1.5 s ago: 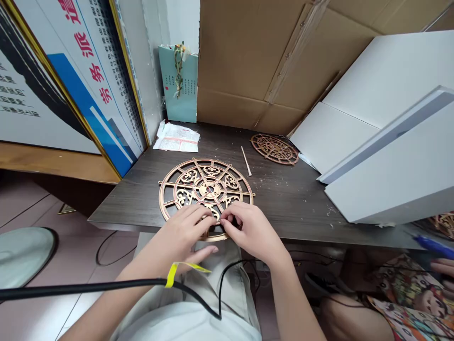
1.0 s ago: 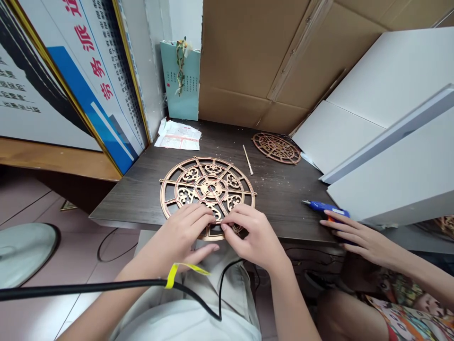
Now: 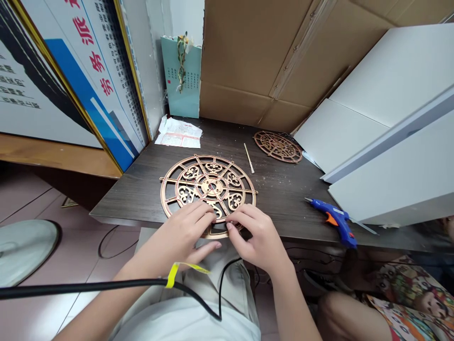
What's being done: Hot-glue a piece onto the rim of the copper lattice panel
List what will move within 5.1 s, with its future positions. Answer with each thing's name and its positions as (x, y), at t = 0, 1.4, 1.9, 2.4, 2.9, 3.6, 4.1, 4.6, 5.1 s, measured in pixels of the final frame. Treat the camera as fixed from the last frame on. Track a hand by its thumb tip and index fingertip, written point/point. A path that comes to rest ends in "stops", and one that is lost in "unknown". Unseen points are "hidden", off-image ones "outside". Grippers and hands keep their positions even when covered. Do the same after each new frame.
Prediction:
blue hot glue gun: (336, 216) (336, 216) (336, 216) (336, 216) (336, 216) (336, 216) (335, 212) (343, 209) (271, 206)
right hand: (231, 225)/(225, 225) (231, 218)/(230, 222) (230, 223)/(226, 225) (229, 227)/(222, 224) (231, 227)/(225, 224) (274, 223)/(270, 219) (332, 218)/(357, 240) (331, 213)/(349, 221) (271, 218)/(280, 210)

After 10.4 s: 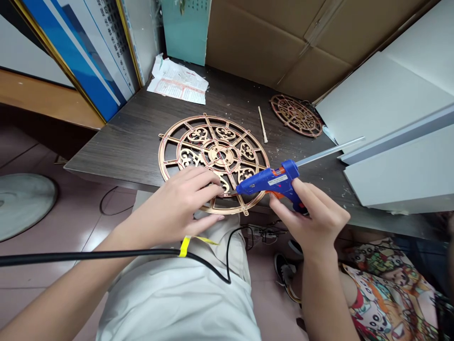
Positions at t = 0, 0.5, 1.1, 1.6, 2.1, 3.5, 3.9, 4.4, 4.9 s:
blue hot glue gun: (275, 181) (274, 181) (279, 179) (275, 180) (283, 176) (309, 170) stops
left hand: (220, 212)/(221, 198) (220, 211)/(222, 199) (221, 212)/(222, 199) (220, 212)/(222, 198) (217, 211)/(220, 198) (211, 198)/(212, 182) stops
right hand: (279, 191)/(284, 185) (278, 190)/(281, 184) (282, 189)/(286, 181) (273, 192)/(283, 181) (272, 190)/(289, 181) (297, 175)/(304, 179) stops

